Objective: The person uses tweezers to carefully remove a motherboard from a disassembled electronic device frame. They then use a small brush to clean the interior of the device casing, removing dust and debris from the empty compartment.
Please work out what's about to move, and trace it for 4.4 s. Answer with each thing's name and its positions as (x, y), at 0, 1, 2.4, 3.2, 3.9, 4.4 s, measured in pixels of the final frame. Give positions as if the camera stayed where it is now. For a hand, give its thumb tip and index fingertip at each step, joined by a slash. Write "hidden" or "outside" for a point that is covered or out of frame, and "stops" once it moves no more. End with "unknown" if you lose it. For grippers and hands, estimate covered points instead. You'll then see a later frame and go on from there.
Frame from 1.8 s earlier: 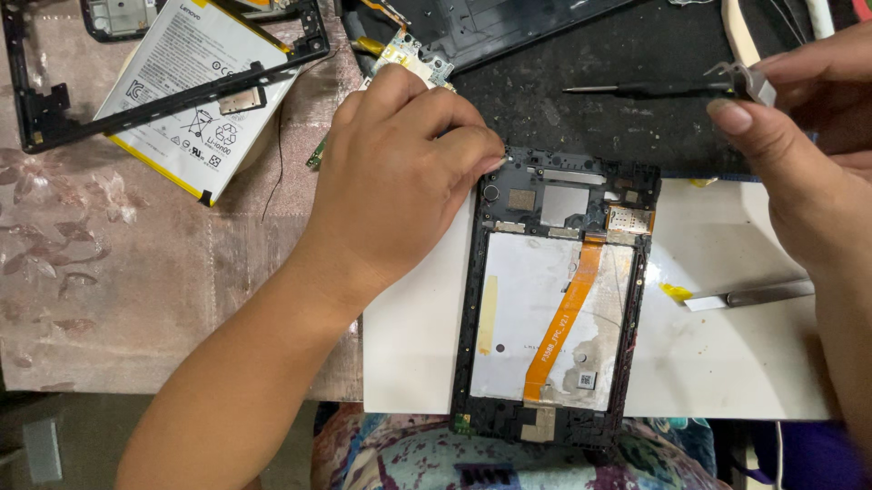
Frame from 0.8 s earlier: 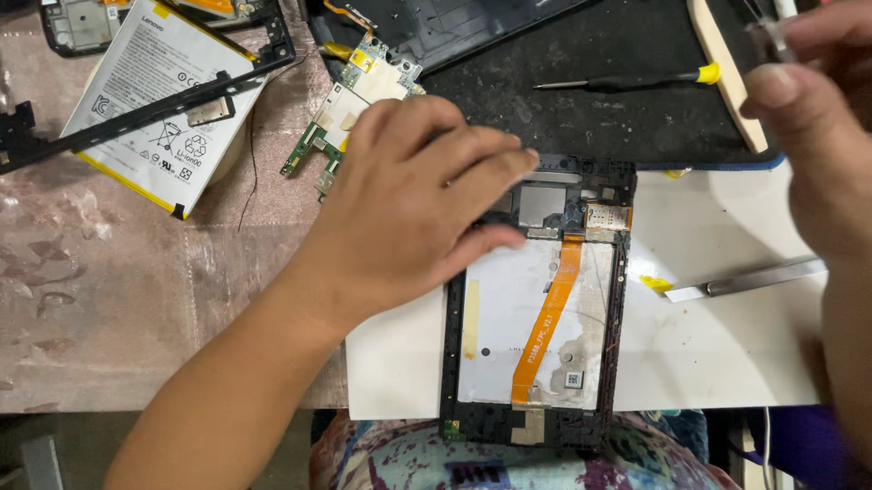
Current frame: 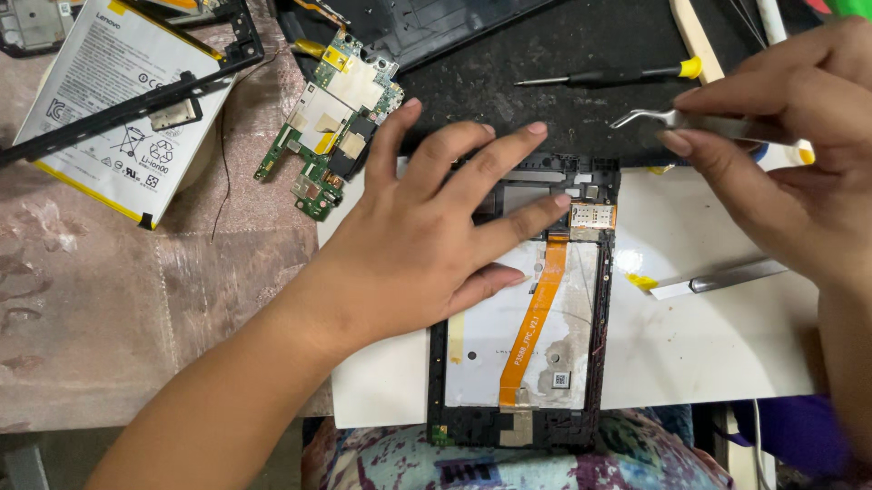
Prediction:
black tablet frame with orange ribbon cable: (526, 302) (514, 298) (438, 296) (463, 280) (458, 293) (441, 285)
curved metal tweezers: (708, 125) (706, 110) (667, 150) (666, 159) stops
silver utility knife: (729, 276) (729, 276) (729, 276) (729, 276) (719, 255) (677, 194)
small piece of yellow tape: (642, 282) (642, 282) (642, 282) (642, 282) (642, 282) (589, 211)
left hand: (516, 286)/(552, 213) (587, 450)/(595, 397) (446, 405)/(440, 242) (479, 407)/(565, 218) (476, 411)/(541, 220) (458, 388)/(522, 199)
right hand: (679, 138)/(700, 110) (676, 117)/(680, 88) (637, 160)/(641, 129) (844, 213)/(865, 180) (699, 273)/(672, 244) (678, 226)/(652, 191)

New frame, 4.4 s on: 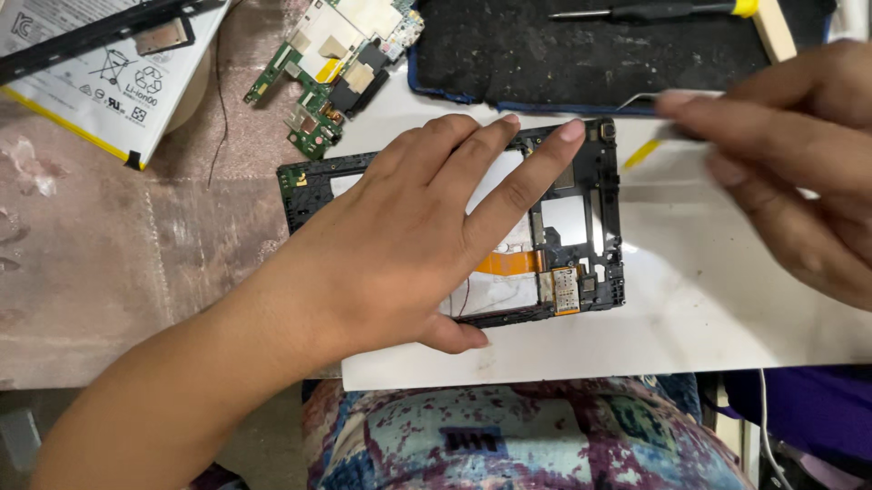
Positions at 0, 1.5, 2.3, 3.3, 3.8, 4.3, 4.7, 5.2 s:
silver utility knife: (743, 139) (798, 106) (698, 223) (689, 229) (687, 230) stops
small piece of yellow tape: (640, 154) (446, 104) hidden hidden hidden hidden hidden hidden
left hand: (469, 350)/(563, 137) (408, 122)/(451, 94) (510, 302)/(548, 187) (500, 302)/(535, 169) stops
right hand: (721, 182)/(698, 141) (761, 125)/(766, 94) (606, 259)/(581, 231) (627, 272)/(579, 244) (628, 273)/(582, 247) (626, 276)/(578, 251) (623, 278)/(576, 255) (620, 280)/(577, 254)

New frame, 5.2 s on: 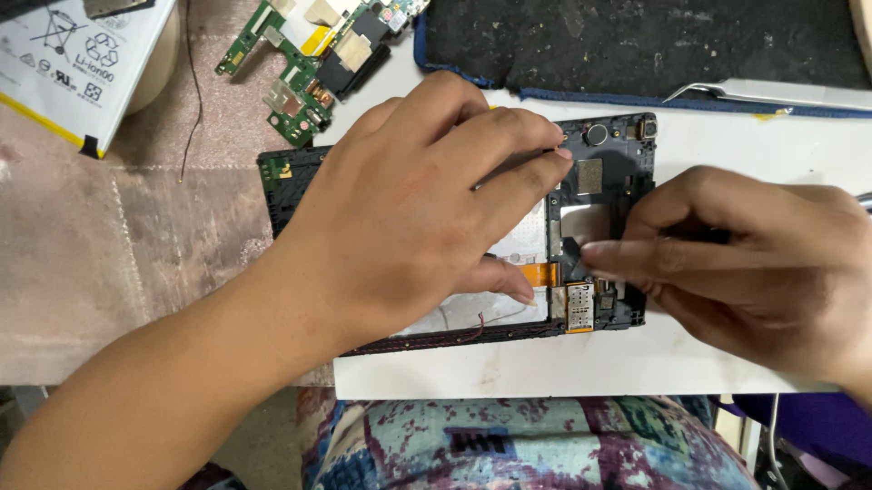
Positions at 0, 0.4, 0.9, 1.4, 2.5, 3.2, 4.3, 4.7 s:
silver utility knife: (719, 235) (715, 239) (721, 252) (713, 235) (718, 235) (729, 226) (861, 184) outside
left hand: (510, 310)/(560, 161) (511, 317)/(561, 162) (512, 311)/(559, 161) (514, 309)/(560, 162) (512, 304)/(561, 159) (511, 301)/(558, 157) (523, 296)/(558, 147) (515, 292)/(546, 146)
right hand: (640, 282)/(596, 253) (636, 282)/(590, 257) (654, 289)/(601, 272) (629, 274)/(590, 248) (647, 280)/(597, 257) (655, 276)/(605, 253) (771, 195)/(745, 169) (870, 114)/outside

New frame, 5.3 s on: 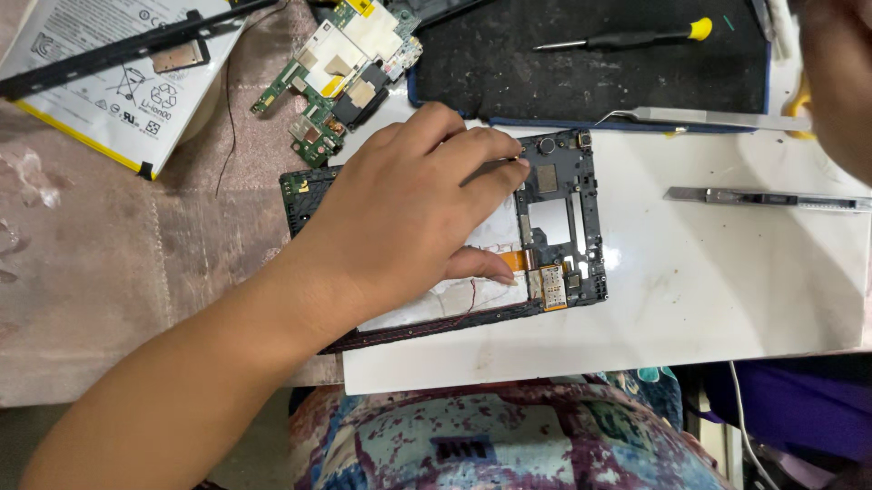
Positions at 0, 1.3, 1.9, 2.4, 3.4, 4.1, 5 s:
wooden toothbrush: hidden (624, 225) (670, 180) (640, 167) (628, 256) (694, 228) (632, 249)
left hand: (501, 284)/(518, 173) (499, 296)/(514, 178) (499, 297)/(485, 192) (505, 304)/(484, 185) (501, 299)/(489, 187) (502, 302)/(490, 185) (504, 306)/(495, 185)
right hand: (770, 76)/(769, 83) (671, 218)/(638, 210) (706, 208)/(667, 199) (683, 181)/(648, 163) (674, 255)/(640, 253) (680, 279)/(651, 270) (627, 281)/(617, 262)

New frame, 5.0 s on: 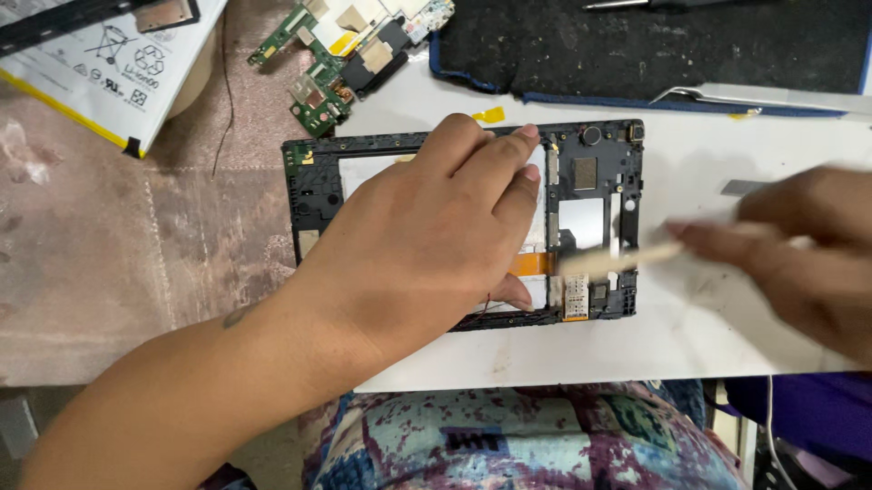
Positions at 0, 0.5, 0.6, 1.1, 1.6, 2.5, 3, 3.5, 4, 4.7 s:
silver utility knife: (777, 191) (777, 191) (777, 191) (777, 191) (777, 191) (777, 191) (774, 258) (725, 280) (719, 292) (746, 236)
wooden toothbrush: (674, 249) (697, 253) (719, 263) (666, 337) (696, 336) (807, 139) stops
right hand: (661, 278)/(651, 254) (710, 321)/(668, 290) (718, 309)/(680, 282) (704, 354)/(678, 330) (715, 322)/(709, 289) (756, 221)/(785, 184) (697, 271)/(727, 253) (673, 315)/(646, 285) (670, 323)/(636, 281) (653, 294)/(626, 273)

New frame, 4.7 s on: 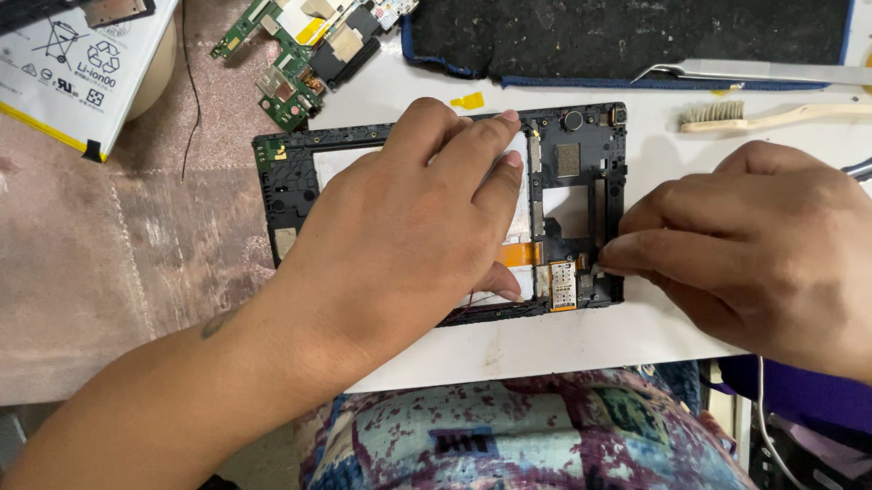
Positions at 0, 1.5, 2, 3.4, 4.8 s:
silver utility knife: (736, 218) (709, 288) (729, 249) (797, 215) (773, 188)
wooden toothbrush: (798, 113) (798, 113) (798, 113) (798, 113) (678, 274)
left hand: (511, 296)/(501, 156) (504, 306)/(501, 154) (498, 296)/(507, 147) (498, 308)/(507, 163) (502, 305)/(507, 164)
right hand: (644, 280)/(616, 259) (629, 292)/(632, 292) (638, 296)/(613, 268) (746, 229)/(728, 216) (683, 294)/(671, 271)

